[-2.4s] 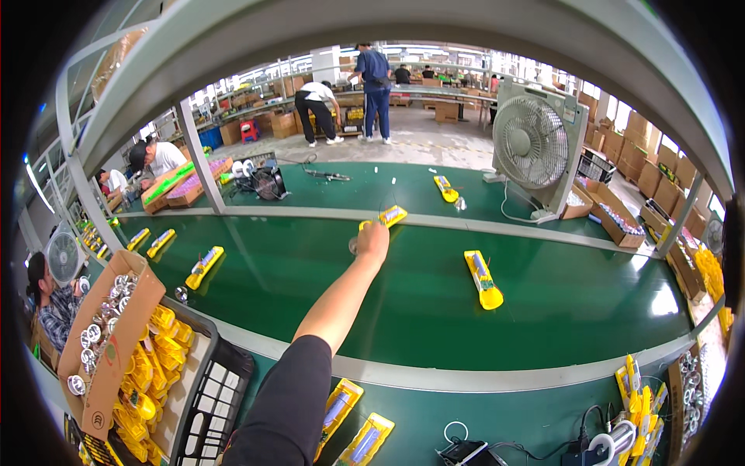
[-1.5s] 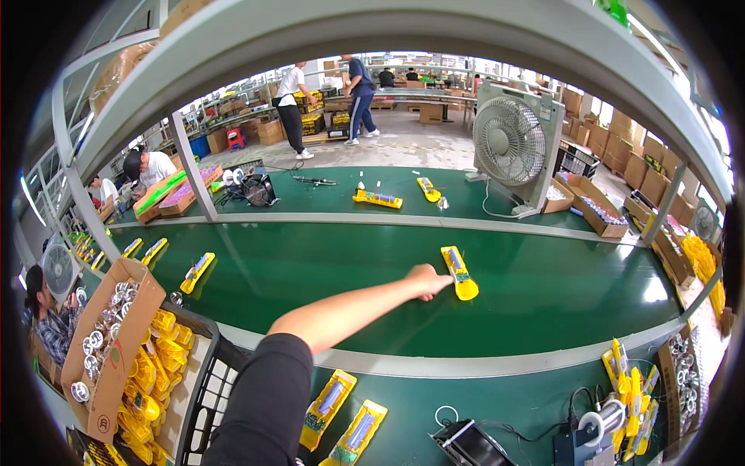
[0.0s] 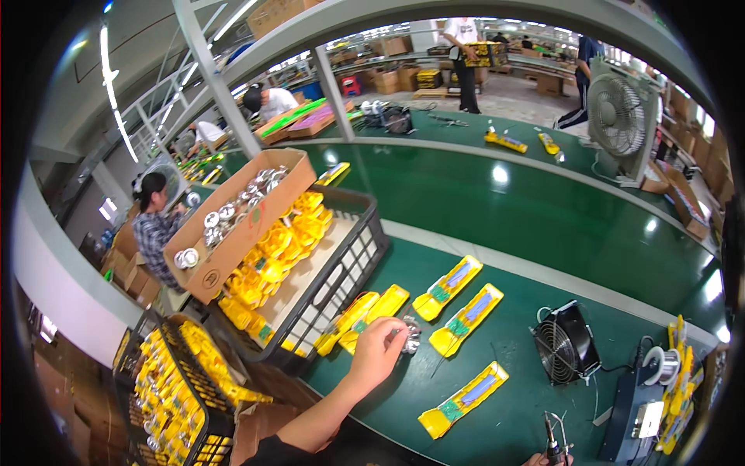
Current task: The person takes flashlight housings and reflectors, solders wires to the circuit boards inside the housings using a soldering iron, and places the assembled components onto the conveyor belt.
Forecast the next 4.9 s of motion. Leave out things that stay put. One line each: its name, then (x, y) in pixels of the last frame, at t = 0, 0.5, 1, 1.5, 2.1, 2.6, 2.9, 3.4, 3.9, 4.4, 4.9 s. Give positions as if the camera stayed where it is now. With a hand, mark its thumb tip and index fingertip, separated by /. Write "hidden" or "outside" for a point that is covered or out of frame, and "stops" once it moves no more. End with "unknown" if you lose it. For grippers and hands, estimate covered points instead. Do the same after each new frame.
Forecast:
soldering iron: (554, 447) (550, 456) outside outside (490, 462) (491, 462) (491, 464) outside stops
silver reflector with wires: (409, 339) (398, 359) (404, 422) hidden hidden hidden hidden hidden hidden hidden hidden
left hand: (406, 335)/(407, 327) (399, 358)/(405, 357) (426, 416)/(425, 413) (435, 422)/(432, 417) (437, 423)/(436, 417) (438, 423)/(437, 417) (438, 423)/(436, 417) (434, 423)/(434, 412) (426, 438)/(431, 430) (428, 422)/(429, 416) (421, 439)/(426, 430)
right hand: outside/(560, 463) (554, 462)/(556, 454) outside outside outside outside outside outside stops

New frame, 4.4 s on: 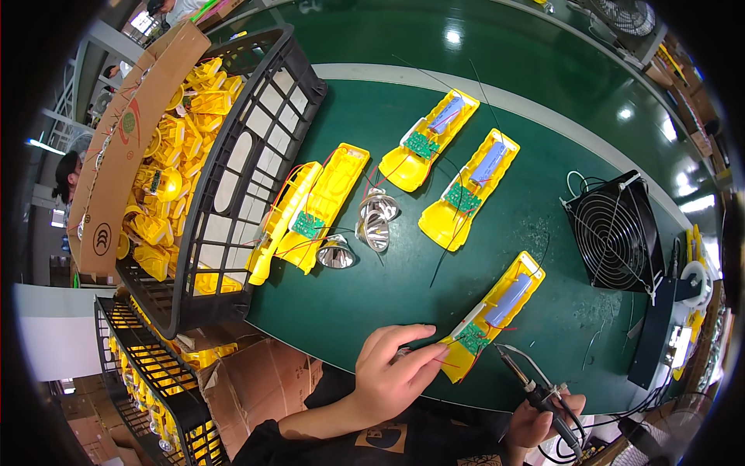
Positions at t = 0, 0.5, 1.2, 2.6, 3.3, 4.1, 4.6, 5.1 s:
yellow flashlight housing: (490, 316) (490, 316) (490, 316) (490, 316) (489, 314) (242, 25) (239, 35) (239, 35)
yellow flashlight housing: (428, 140) (428, 140) (428, 140) (428, 140) (428, 140) (428, 140) (428, 140) (458, 178)
soldering iron: (540, 397) (537, 400) (532, 402) (523, 401) (557, 392) hidden hidden (556, 354)
silver reflector with wires: hidden hidden (407, 362) hidden hidden (203, 56) hidden hidden
left hand: (435, 351)/(436, 345) (430, 375)/(436, 367) (444, 363)/(446, 357) (447, 363)/(444, 359) (471, 358)/(453, 325) (245, 32)/(230, 35) (314, 4)/(305, 0) (450, 217)/(423, 192)
right hand: (548, 417)/(548, 404) (545, 414)/(549, 404) (538, 418)/(551, 407) (532, 419)/(543, 407) (565, 409)/(569, 394) (573, 403)/(581, 400) (572, 391)/(581, 383) (570, 377)/(574, 367)

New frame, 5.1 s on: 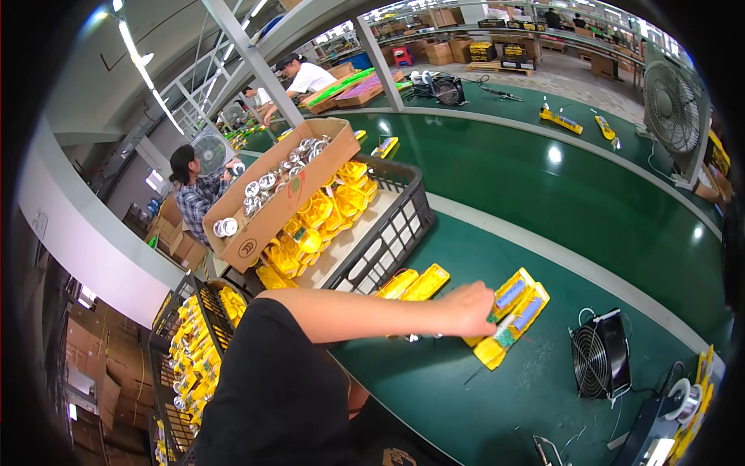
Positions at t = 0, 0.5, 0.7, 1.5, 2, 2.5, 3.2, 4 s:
yellow flashlight housing: (501, 303) (486, 367) stops
soldering iron: (545, 454) outside outside outside (529, 465) (502, 453) (500, 448) (497, 442)
silver reflector with wires: (447, 312) (447, 312) (452, 325) (428, 390) hidden hidden hidden hidden
left hand: (490, 328)/(478, 307) (425, 343)/(428, 325) (427, 341)/(437, 325) (436, 386)/(443, 385) (447, 404)/(447, 394) (457, 397)/(455, 390) stops
right hand: outside outside outside outside outside (488, 457)/(510, 465) (487, 454)/(509, 464) (489, 449)/(507, 442)

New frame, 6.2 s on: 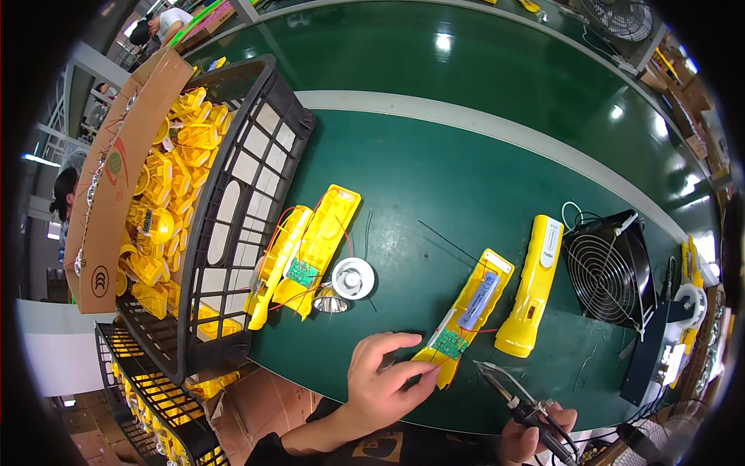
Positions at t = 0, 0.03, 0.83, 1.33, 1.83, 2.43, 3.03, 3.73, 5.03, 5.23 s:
yellow flashlight housing: (464, 318) (464, 318) (464, 318) (464, 318) (464, 318) (458, 190) (250, 64) (265, 41) stops
soldering iron: (525, 414) (524, 413) (515, 411) (525, 413) (533, 410) (536, 373) (544, 392) (551, 410) (554, 417) (558, 415)
small white plastic piece: hidden hidden hidden hidden hidden hidden hidden hidden (540, 237) (545, 217)
left hand: (425, 372)/(426, 367) (426, 371)/(427, 366) (428, 370)/(428, 366) (427, 371)/(425, 367) (420, 370)/(416, 364) (441, 227)/(412, 199) (255, 71)/(240, 68) (532, 233)/(498, 195) (531, 238)/(528, 225) (534, 220)/(532, 211)
right hand: (532, 428)/(546, 412) (527, 426)/(540, 411) (500, 426)/(525, 408) (544, 410)/(540, 401) (538, 429)/(546, 414) (564, 409)/(557, 404) (551, 405)/(559, 407) (558, 416)/(564, 412) (562, 418)/(559, 412) (566, 418)/(563, 414)

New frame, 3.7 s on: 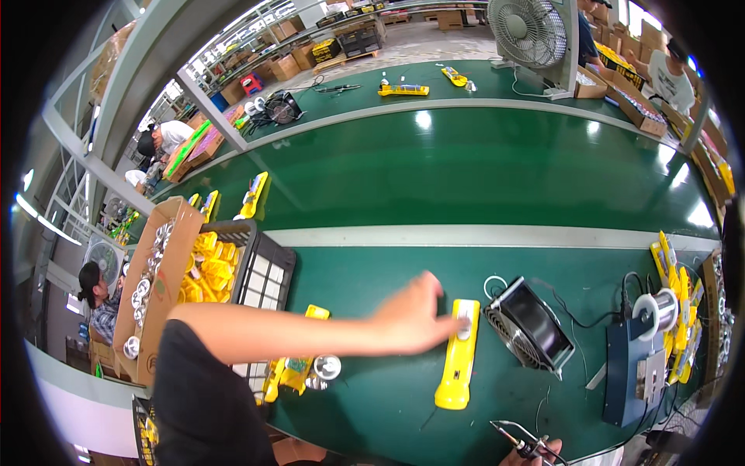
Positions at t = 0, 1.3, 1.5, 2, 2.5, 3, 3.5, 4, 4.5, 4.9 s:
small white plastic piece: hidden (470, 314) (465, 299) (417, 331) (425, 340) (424, 343) (428, 343) stops
left hand: (456, 314)/(429, 290) (466, 315)/(463, 305) (460, 302)/(459, 295) (410, 331)/(408, 324) (414, 341)/(412, 337) (411, 339)/(407, 336) (414, 339)/(411, 337) (413, 340)/(413, 339) (426, 343)/(413, 336) (427, 343)/(423, 336)
right hand: (536, 453)/(543, 448) (535, 454)/(533, 449) (540, 453)/(538, 450) (545, 451)/(548, 450) (546, 452)/(544, 448) (542, 447)/(543, 442) (551, 454)/(550, 448) (553, 458)/(552, 446) (541, 451)/(539, 442) (546, 454)/(544, 444)

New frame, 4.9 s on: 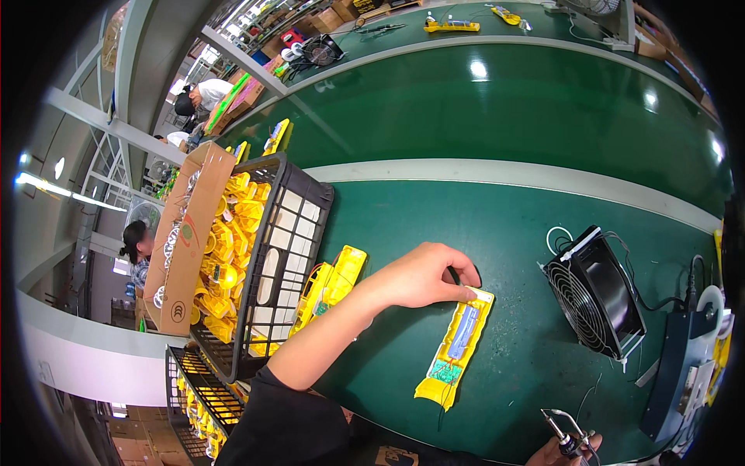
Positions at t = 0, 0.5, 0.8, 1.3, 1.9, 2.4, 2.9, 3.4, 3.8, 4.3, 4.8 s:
soldering iron: (572, 445) (577, 427) (583, 427) (583, 408) (566, 439) (555, 448) (503, 431) (501, 426) (500, 429) (532, 438) (536, 438)
silver reflector with wires: (341, 333) (341, 333) hidden hidden hidden hidden hidden hidden hidden hidden (395, 382)
left hand: (473, 297)/(469, 287) (297, 298)/(301, 291) (370, 288)/(359, 283) (379, 306)/(379, 295) (407, 385)/(405, 379) (420, 397)/(418, 391) (434, 391)/(426, 392) (435, 390)/(427, 393) (435, 391)/(427, 394) (435, 390)/(427, 393) (429, 385)/(421, 385)
right hand: (573, 451)/(574, 438) (586, 450)/(596, 436) (584, 450)/(591, 443) (580, 439)/(589, 425) (574, 451)/(581, 444) (560, 463)/(567, 453) (496, 444)/(528, 442) (495, 439)/(528, 438) (494, 442)/(526, 440) (530, 457)/(546, 450) (534, 456)/(549, 447)

